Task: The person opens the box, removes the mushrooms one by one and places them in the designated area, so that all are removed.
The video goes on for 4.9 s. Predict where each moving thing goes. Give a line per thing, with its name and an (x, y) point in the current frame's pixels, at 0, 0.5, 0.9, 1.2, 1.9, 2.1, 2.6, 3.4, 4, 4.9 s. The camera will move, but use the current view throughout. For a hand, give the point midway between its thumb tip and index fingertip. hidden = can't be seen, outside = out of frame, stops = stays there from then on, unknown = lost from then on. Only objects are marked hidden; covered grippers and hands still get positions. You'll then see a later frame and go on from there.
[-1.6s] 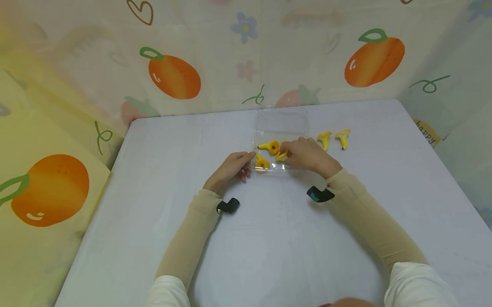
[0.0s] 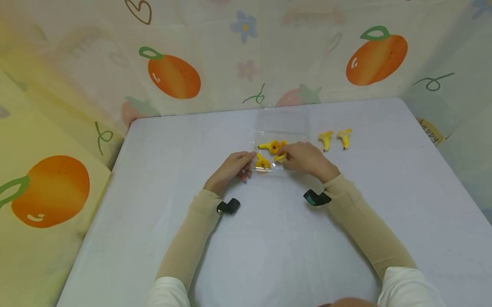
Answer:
yellow toy mushroom: hidden (280, 155) (278, 152) (278, 150) (279, 148) (280, 147) (284, 143) (292, 136) (301, 130) (318, 124)

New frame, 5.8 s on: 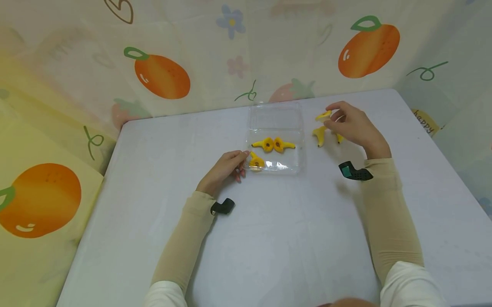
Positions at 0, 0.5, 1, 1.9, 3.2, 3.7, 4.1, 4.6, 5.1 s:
yellow toy mushroom: (324, 116) (334, 114) (336, 114) (343, 113) (351, 113) (354, 115) (356, 117) (358, 119) (359, 122)
right hand: (319, 116) (328, 114) (331, 115) (338, 112) (346, 112) (349, 115) (351, 117) (354, 119) (355, 122)

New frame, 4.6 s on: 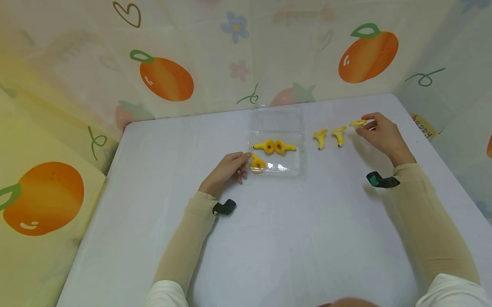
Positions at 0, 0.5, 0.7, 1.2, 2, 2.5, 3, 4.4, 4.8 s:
yellow toy mushroom: (358, 123) (359, 125) (359, 126) (358, 128) (356, 133) (355, 135) (355, 139) stops
right hand: (354, 123) (355, 125) (355, 126) (354, 128) (354, 133) (354, 133) (356, 130) (334, 109) (321, 110)

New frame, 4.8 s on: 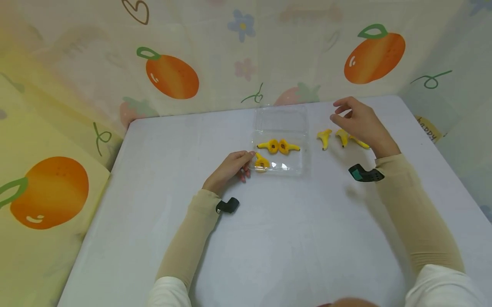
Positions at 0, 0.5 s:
right hand: (326, 110) (313, 114)

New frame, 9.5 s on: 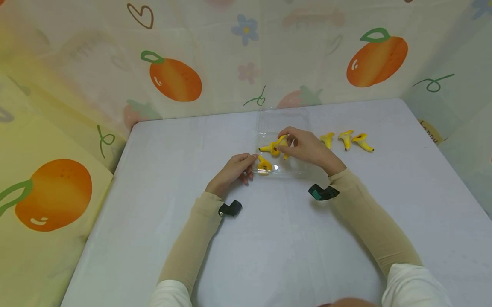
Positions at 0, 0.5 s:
right hand: (274, 143) (284, 136)

